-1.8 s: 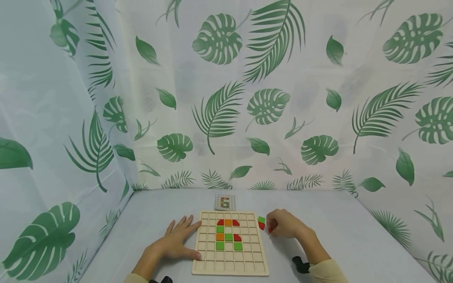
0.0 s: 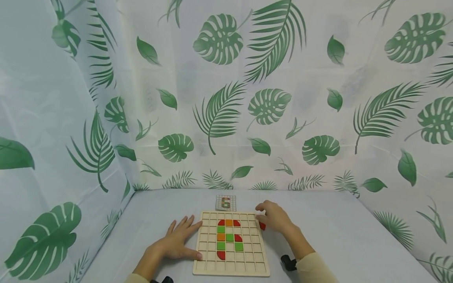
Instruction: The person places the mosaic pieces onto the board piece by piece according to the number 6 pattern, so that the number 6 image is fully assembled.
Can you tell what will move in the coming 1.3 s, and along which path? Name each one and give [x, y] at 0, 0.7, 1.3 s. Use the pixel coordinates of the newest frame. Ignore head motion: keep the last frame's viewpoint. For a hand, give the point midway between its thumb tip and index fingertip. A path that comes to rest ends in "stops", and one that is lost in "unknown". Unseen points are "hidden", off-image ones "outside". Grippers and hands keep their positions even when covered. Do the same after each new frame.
right hand: [262, 214] [260, 224] unknown

